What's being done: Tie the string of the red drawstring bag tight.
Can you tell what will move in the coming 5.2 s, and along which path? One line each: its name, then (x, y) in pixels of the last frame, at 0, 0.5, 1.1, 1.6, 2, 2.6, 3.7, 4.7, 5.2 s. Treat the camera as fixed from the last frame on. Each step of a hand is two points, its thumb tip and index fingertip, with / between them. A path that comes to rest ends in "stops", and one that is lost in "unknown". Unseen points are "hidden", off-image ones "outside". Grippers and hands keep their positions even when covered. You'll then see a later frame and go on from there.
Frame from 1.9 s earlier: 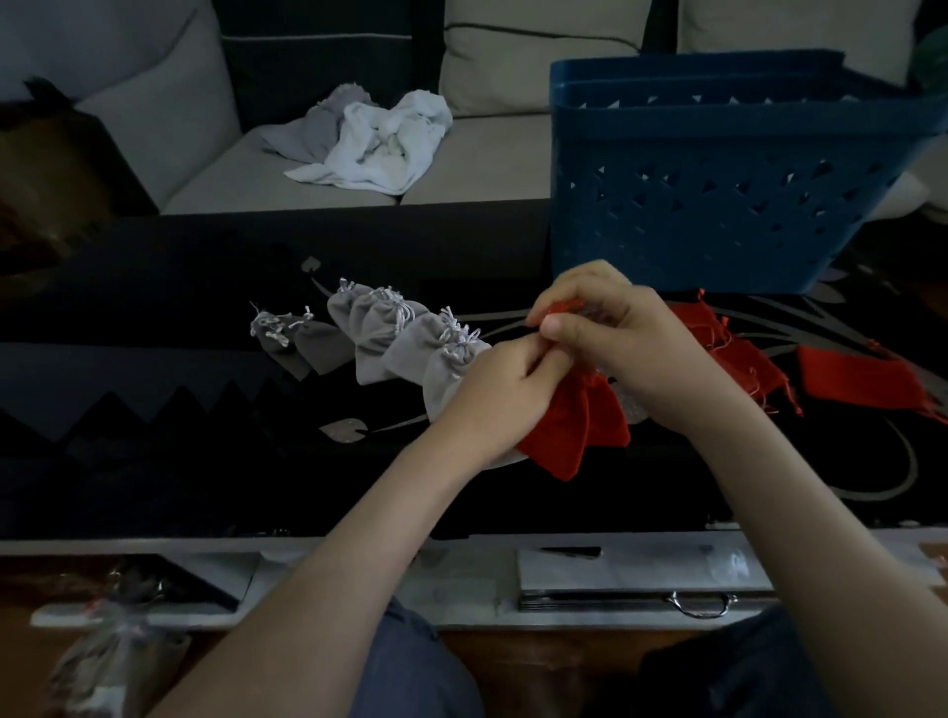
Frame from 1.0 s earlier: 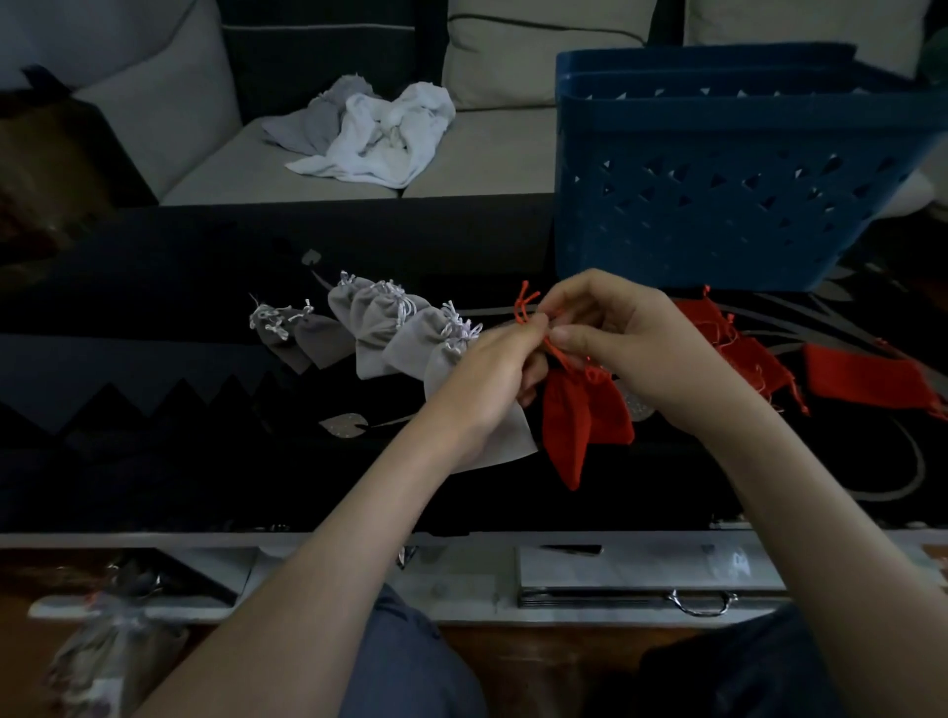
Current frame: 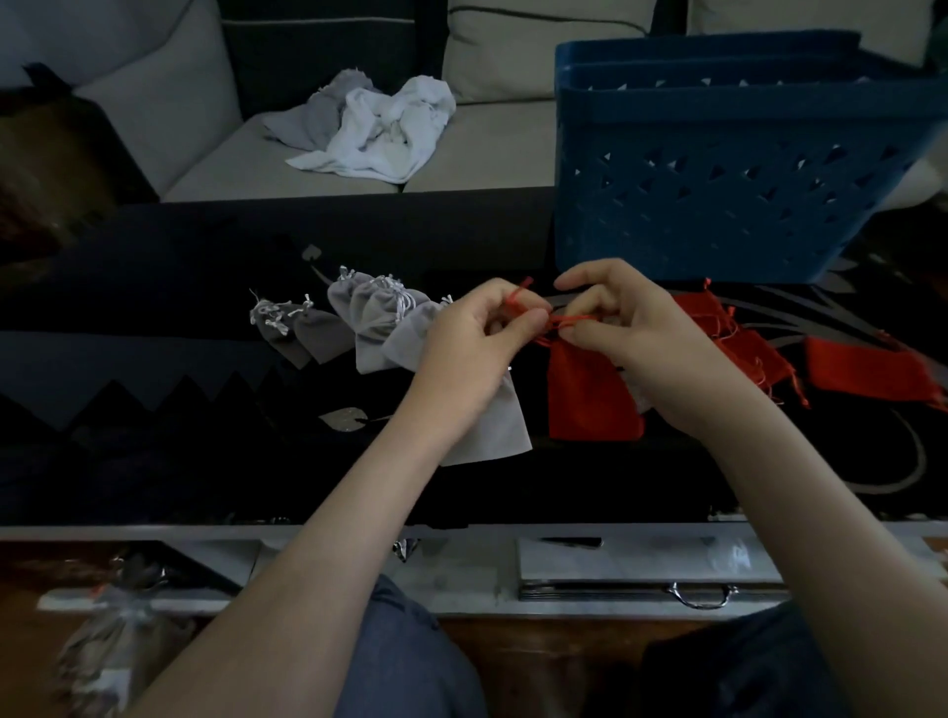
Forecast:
red drawstring bag: (590, 388) (559, 405) (599, 406) (561, 366) (597, 320) (534, 394) (538, 398) (524, 402) (525, 402)
left hand: (541, 309)/(551, 309) (539, 309)/(542, 302) (557, 304)/(555, 299) (562, 302)/(565, 300) (530, 299)/(539, 326) (531, 294)/(542, 274) (545, 311)/(560, 327) (537, 305)/(542, 336) (525, 286)/(522, 298)
right hand: (556, 323)/(550, 281) (567, 316)/(534, 300) (561, 311)/(549, 329) (604, 261)/(581, 292) (661, 234)/(687, 283) (543, 328)/(535, 316) (545, 320)/(528, 305) (537, 320)/(522, 306) (532, 330)/(524, 340)

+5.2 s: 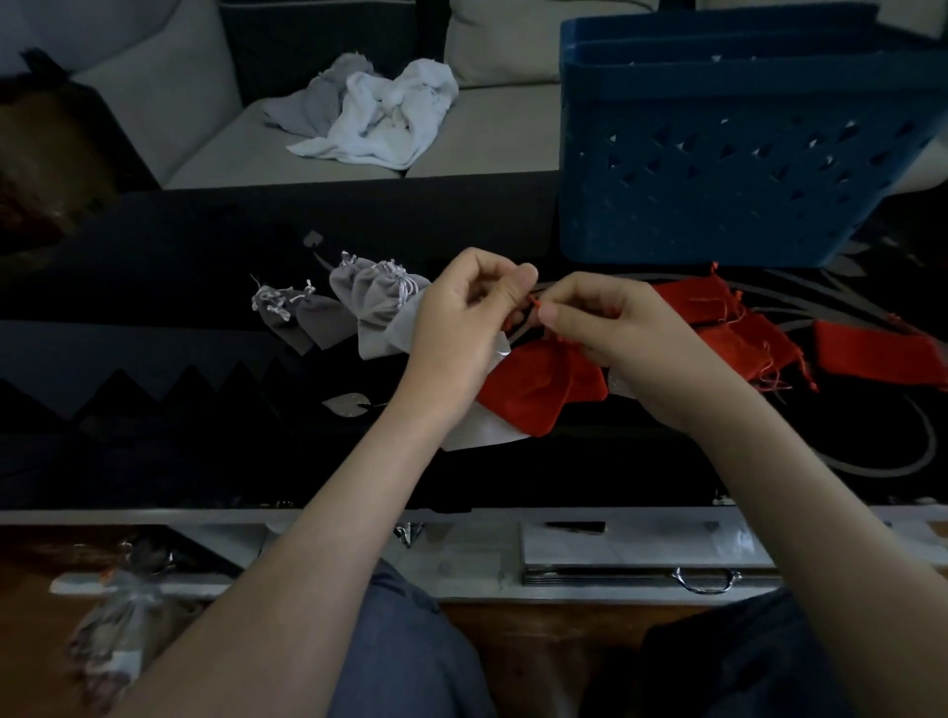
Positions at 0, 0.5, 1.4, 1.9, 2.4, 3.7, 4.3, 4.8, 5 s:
red drawstring bag: (529, 385) (546, 377) (555, 345) (561, 356) (529, 335) (531, 368) (538, 361) (539, 373) (536, 374)
left hand: (529, 267)/(526, 279) (546, 296)/(552, 302) (563, 303)/(570, 308) (577, 321)/(576, 329) (535, 277)/(556, 286) (535, 298)/(565, 299) (532, 276)/(551, 282) (541, 287)/(562, 300) (550, 286)/(554, 306)
right hand: (535, 312)/(528, 323) (553, 294)/(545, 299) (553, 292)/(567, 299) (552, 296)/(565, 305) (537, 312)/(544, 308) (547, 317)/(532, 316) (562, 293)/(550, 287) (555, 299)/(563, 272) (555, 300)/(550, 271)

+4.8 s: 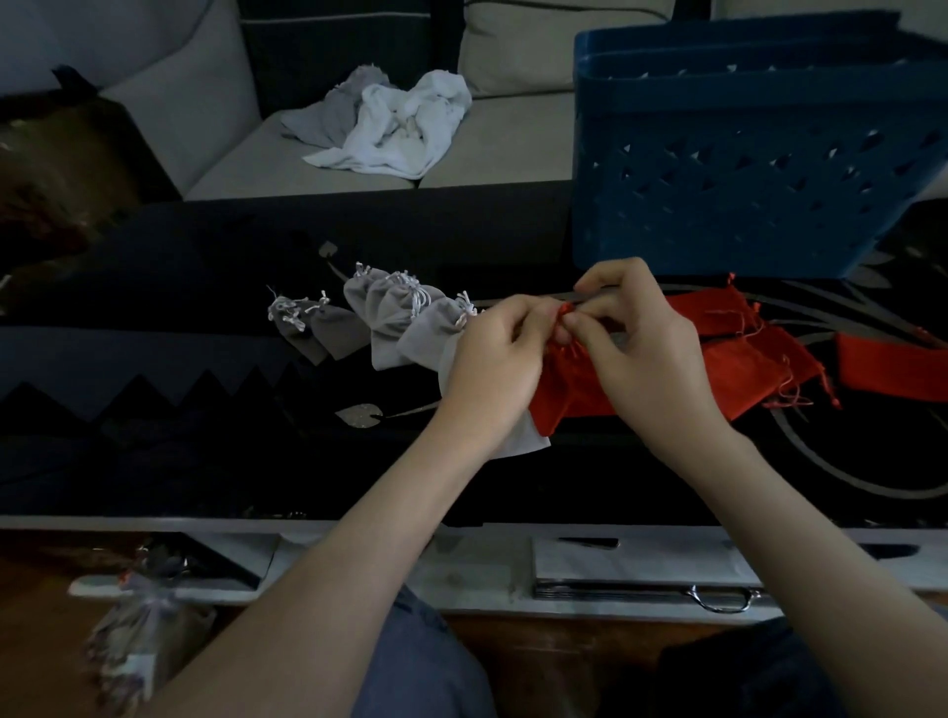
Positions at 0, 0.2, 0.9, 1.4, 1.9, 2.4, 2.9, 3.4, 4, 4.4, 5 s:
red drawstring bag: (552, 388) (550, 389) (583, 399) (551, 391) (546, 385) (580, 415) (591, 423) (574, 388) (598, 398) (607, 391) (591, 365)
left hand: (555, 301)/(576, 314) (563, 301)/(568, 321) (568, 311)/(575, 326) (563, 309)/(574, 316) (561, 294)/(578, 300) (570, 338)/(570, 341) (576, 348)/(580, 335) (566, 324)/(562, 326) (573, 321)/(575, 320) (581, 313)/(572, 302) (560, 301)/(548, 316)
right hand: (569, 314)/(577, 287) (568, 314)/(564, 286) (591, 300)/(586, 307) (558, 328)/(551, 340) (562, 317)/(564, 335) (572, 336)/(576, 356) (571, 351)/(579, 365) (591, 306)/(579, 344) (583, 321)/(574, 321) (587, 310)/(583, 323) (599, 299)/(601, 311)

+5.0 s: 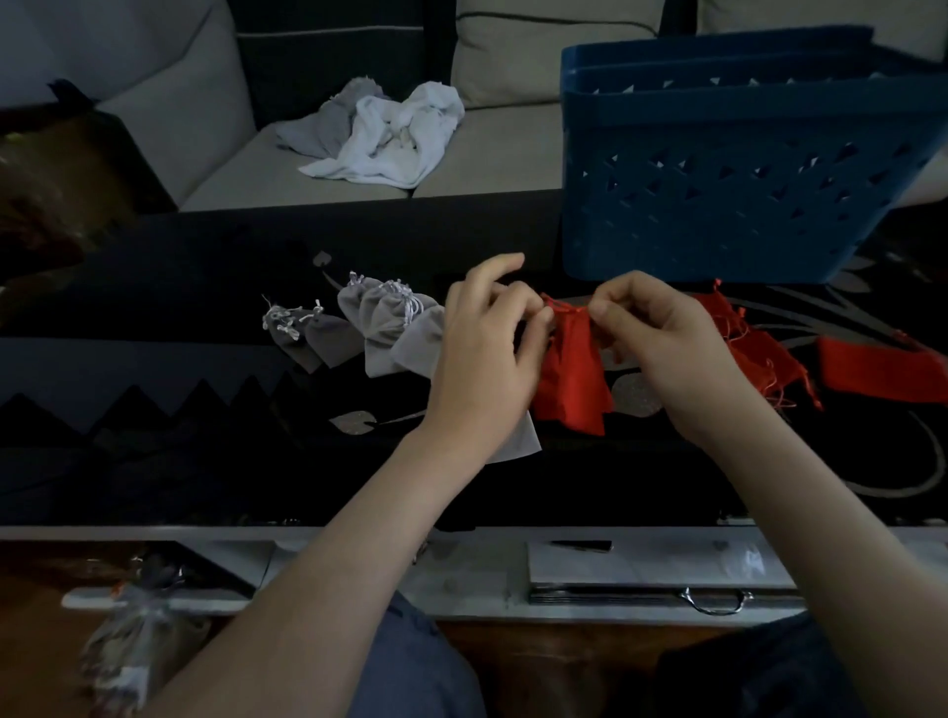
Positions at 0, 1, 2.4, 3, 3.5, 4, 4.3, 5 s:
red drawstring bag: (578, 370) (574, 385) (566, 418) stops
red drawstring bag: (752, 370) (752, 370) (699, 406) (643, 371) (593, 372) (595, 374) (592, 369) (582, 373)
left hand: (547, 308)/(536, 323) (572, 387)/(578, 358) (636, 390)/(639, 391) (599, 303)/(629, 350) (567, 311)/(590, 330) (523, 302)/(551, 317) (512, 309)/(540, 316) (493, 316)/(524, 318)
right hand: (585, 306)/(587, 318) (574, 380)/(574, 325) (706, 375)/(717, 362) (614, 341)/(605, 330) (591, 357)/(595, 352) (614, 328)/(595, 334) (622, 321)/(608, 317) (646, 332)/(632, 312)

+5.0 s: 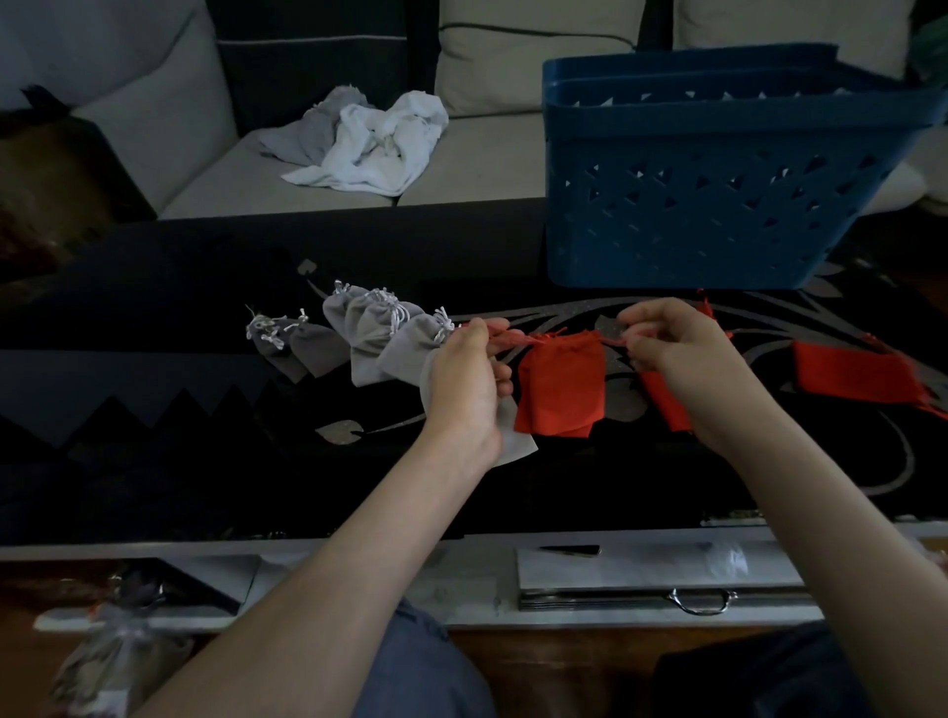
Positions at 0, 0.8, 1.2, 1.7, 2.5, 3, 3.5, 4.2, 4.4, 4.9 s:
red drawstring bag: (566, 380) (564, 372) (573, 385) (623, 433) (604, 416) (589, 414) (593, 423) (584, 439) (584, 432) (581, 411)
left hand: (479, 324)/(509, 325) (473, 336)/(486, 337) (489, 319)/(511, 340) (627, 404)/(652, 401) (550, 317)/(597, 319) (545, 327)/(566, 358) (555, 343)/(564, 352) (573, 329)/(567, 340) (567, 325)/(571, 326) (566, 323)/(577, 327)
right hand: (629, 338)/(615, 318) (677, 287)/(682, 285) (693, 277)/(706, 276) (570, 320)/(570, 311) (571, 353)/(571, 384) (574, 337)/(564, 327) (572, 352)/(573, 318) (567, 352)/(543, 348) (569, 351)/(552, 339) (603, 301)/(586, 330)

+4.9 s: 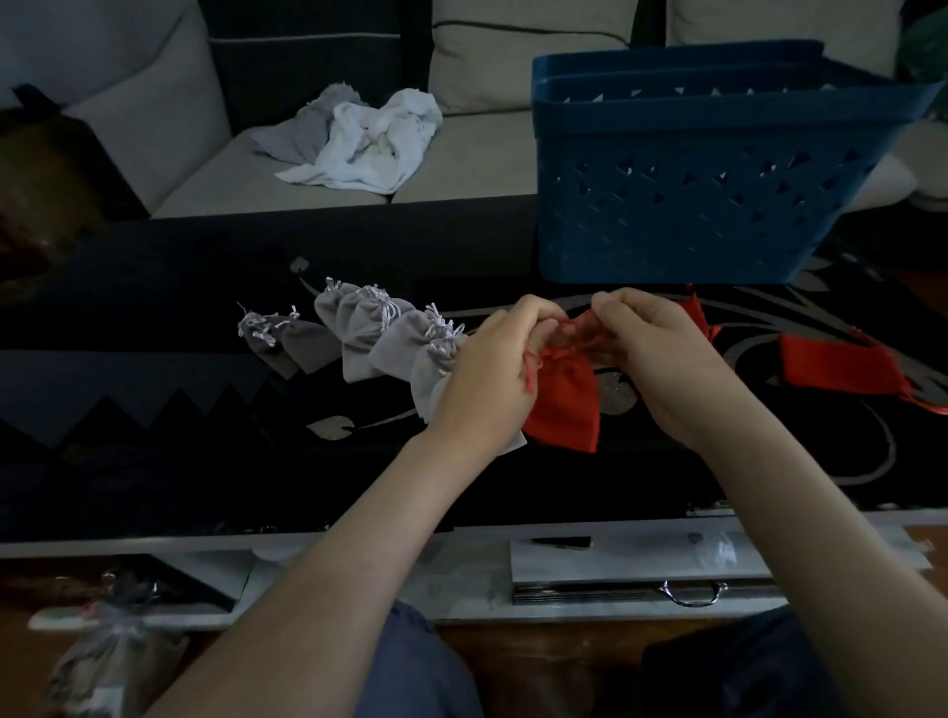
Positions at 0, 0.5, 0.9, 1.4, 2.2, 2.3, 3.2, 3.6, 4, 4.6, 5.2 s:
red drawstring bag: (563, 403) (552, 385) (550, 407) (606, 414) (578, 412) (579, 404) (561, 407) (593, 433) (550, 383) (529, 424) (541, 413)
left hand: (552, 317)/(564, 321) (479, 330)/(494, 360) (512, 285)/(533, 323) (538, 326)/(537, 311) (543, 327)/(545, 366) (541, 324)/(545, 366) (567, 354)/(555, 368) (582, 371)/(578, 373) (519, 318)/(540, 329) (547, 347)/(549, 333) (533, 339)/(546, 343)
right hand: (589, 295)/(572, 324) (676, 245)/(701, 299) (536, 349)/(529, 351) (552, 337)/(552, 349) (539, 342)/(532, 332) (538, 341)/(539, 335) (546, 329)/(558, 351) (538, 329)/(551, 344) (543, 353)/(548, 337) (569, 359)/(582, 394) (553, 347)/(529, 348)

